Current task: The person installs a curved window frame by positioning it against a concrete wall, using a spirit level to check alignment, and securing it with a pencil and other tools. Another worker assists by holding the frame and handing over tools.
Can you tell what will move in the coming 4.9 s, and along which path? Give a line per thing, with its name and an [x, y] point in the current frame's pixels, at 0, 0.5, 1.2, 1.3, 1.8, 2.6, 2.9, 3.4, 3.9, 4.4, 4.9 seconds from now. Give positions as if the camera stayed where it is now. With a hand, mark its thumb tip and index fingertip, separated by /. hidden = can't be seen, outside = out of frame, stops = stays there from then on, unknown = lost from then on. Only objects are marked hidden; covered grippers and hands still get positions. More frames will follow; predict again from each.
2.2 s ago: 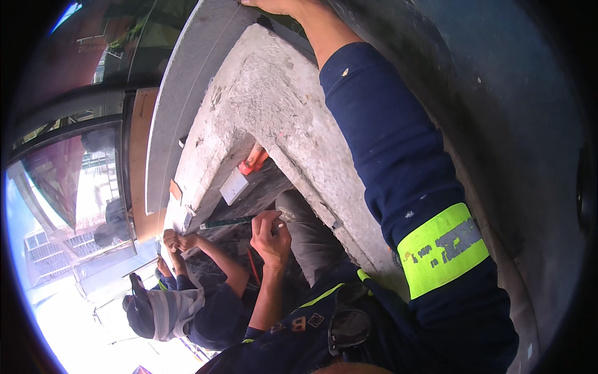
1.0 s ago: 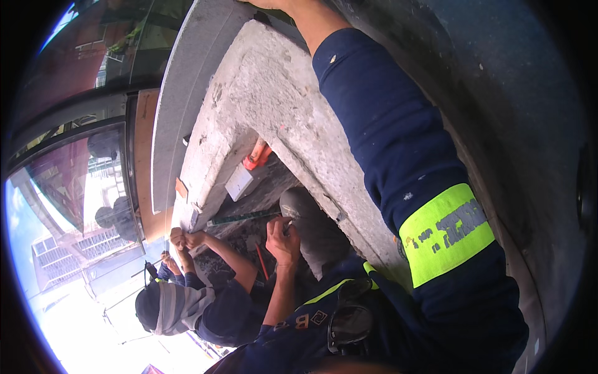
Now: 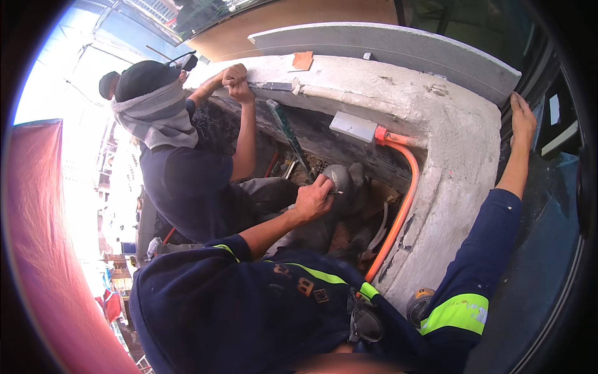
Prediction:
black pencil: [332, 193] [331, 195] [331, 198] [332, 198] [316, 183] [267, 74] [268, 71] [269, 58] [233, 74] [247, 57] [254, 68]
thin white string line: [392, 54] [394, 56] [414, 55] [416, 55] [407, 54] [399, 53] [405, 54] [420, 56] [422, 47] [402, 31] [402, 29]
left hand: [330, 197]/[330, 188] [329, 200]/[328, 190] [328, 202]/[325, 193] [328, 203]/[326, 194] [317, 188]/[312, 178] [268, 78]/[266, 74] [267, 65]/[267, 62] [263, 58]/[258, 50] [228, 75]/[227, 70] [253, 54]/[254, 55] [255, 69]/[255, 64]
right hand: [513, 94]/[515, 92] [516, 99]/[519, 97] [524, 102]/[526, 101] [525, 103]/[527, 102] [523, 103]/[524, 101] [521, 102]/[522, 101] [523, 104]/[524, 104] [529, 109]/[532, 109] [530, 104]/[533, 104] [531, 99]/[533, 98] [532, 99]/[533, 98]

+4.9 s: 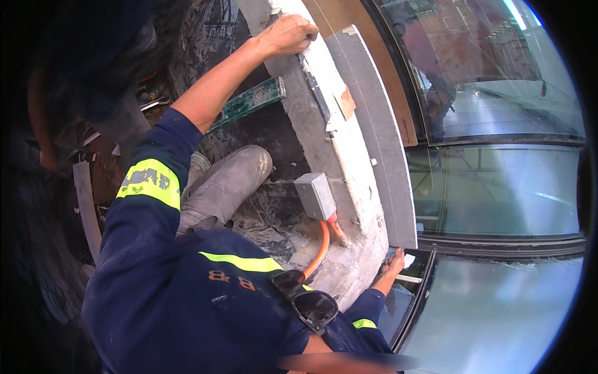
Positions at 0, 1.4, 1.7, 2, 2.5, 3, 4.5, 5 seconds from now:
black pencil: [309, 36] [332, 33] [332, 33] [332, 32] [331, 35] [331, 33] [332, 34] [280, 76]
thin white string line: [372, 136] [378, 135] [378, 136] [378, 136] [374, 140] [377, 142] [378, 144] [365, 159]
left hand: [309, 39]/[314, 35] [326, 33]/[325, 33] [326, 34]/[325, 33] [325, 33]/[323, 32] [322, 33]/[322, 33] [323, 31]/[324, 29] [327, 35]/[325, 36] [274, 84]/[278, 73]

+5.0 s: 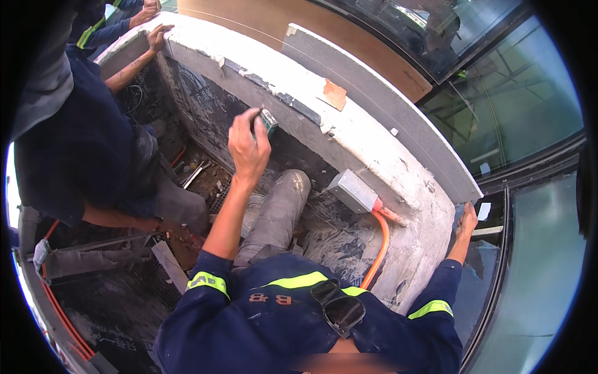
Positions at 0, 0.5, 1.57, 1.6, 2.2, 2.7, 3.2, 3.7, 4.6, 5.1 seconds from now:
black pencil: [259, 111] [293, 211] [311, 239] [313, 239] [328, 233] [314, 222] [333, 202] [333, 35] [304, 36] [305, 37]
thin white string line: [401, 126] [382, 122] [383, 122] [383, 121] [323, 192] [300, 174] [293, 98] [288, 49] [321, 96] [373, 69]
left hand: [258, 121]/[256, 111] [293, 216]/[292, 209] [312, 243]/[310, 237] [313, 244]/[311, 239] [324, 239]/[327, 230] [314, 217]/[320, 211] [315, 182]/[313, 184] [352, 172]/[357, 181] [322, 188]/[325, 189] [321, 188]/[324, 190]
right hand: [466, 203]/[466, 201] [460, 200]/[460, 197] [460, 202]/[460, 199] [460, 203]/[461, 200] [434, 262]/[427, 257] [378, 253]/[376, 230] [326, 208]/[323, 193] [313, 42]/[314, 37] [296, 41]/[290, 37] [299, 42]/[293, 38]

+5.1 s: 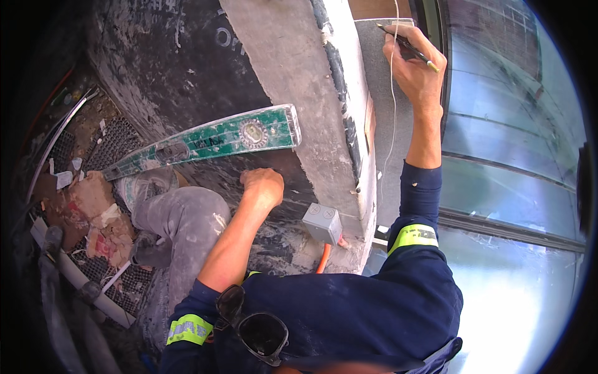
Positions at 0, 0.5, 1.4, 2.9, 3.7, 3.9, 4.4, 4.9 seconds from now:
green spirit level: [201, 143] [201, 143] [201, 143] [315, 282] [345, 160] [363, 131] [348, 131] [349, 137]
black pencil: [407, 47] [409, 47] [465, 175] [401, 305] [385, 264] [382, 256] [374, 238] [375, 233]
thin white string line: [393, 98] [366, 79] hidden hidden hidden hidden hidden hidden
left hand: [268, 192]/[267, 191] [267, 194]/[268, 191] [303, 256]/[293, 242] [356, 300]/[383, 285] [366, 237]/[398, 230] [378, 196]/[406, 195] [360, 171]/[389, 171] [357, 132]/[387, 122]
right hand: [390, 38]/[389, 27] [391, 38]/[390, 28] [456, 152]/[453, 138] [409, 291]/[403, 288] [385, 271]/[375, 262] [387, 249]/[379, 241] [381, 233]/[376, 227] [383, 232]/[376, 226]

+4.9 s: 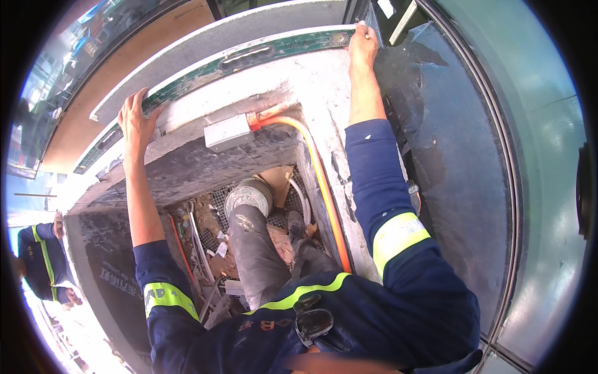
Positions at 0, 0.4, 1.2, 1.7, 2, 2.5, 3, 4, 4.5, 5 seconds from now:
green spirit level: [192, 80] [196, 79] [202, 65] [197, 48] [197, 37] [198, 33] [193, 37] [169, 50] [180, 46] [192, 42]
left hand: [159, 107]/[147, 88] [149, 117]/[131, 101] [148, 102]/[145, 90] [137, 85]/[134, 72] [129, 79]/[126, 66] [125, 77]/[122, 63] [124, 74]/[124, 59] unknown
right hand: [361, 22]/[358, 26] [366, 22]/[360, 27] [375, 18]/[369, 24] [362, 7]/[362, 11] outside outside outside outside outside outside

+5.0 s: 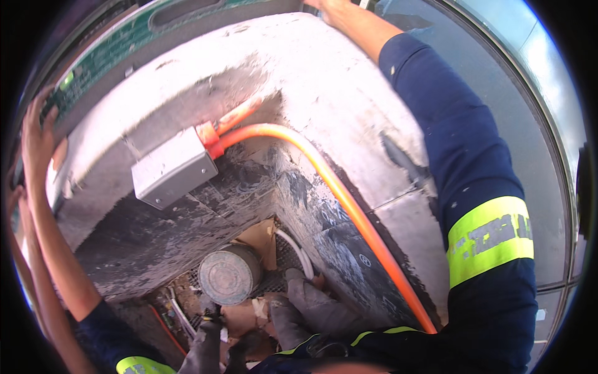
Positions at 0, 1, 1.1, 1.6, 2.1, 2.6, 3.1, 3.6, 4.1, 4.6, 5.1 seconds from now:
green spirit level: [117, 45] [165, 18] [175, 8] outside [152, 8] [149, 16] [143, 20] [139, 23] stops
black pencil: hidden [302, 36] [239, 233] hidden hidden hidden hidden hidden hidden hidden hidden
left hand: [46, 113]/[48, 87] [257, 3]/outside outside outside outside [250, 2]/outside [261, 6]/outside [263, 7]/outside [259, 6]/outside [255, 5]/outside [254, 4]/outside
right hand: outside [304, 13]/[305, 8] [234, 194]/[222, 168] [315, 298]/[317, 292] [299, 288]/[298, 286] [291, 284]/[290, 283] stops

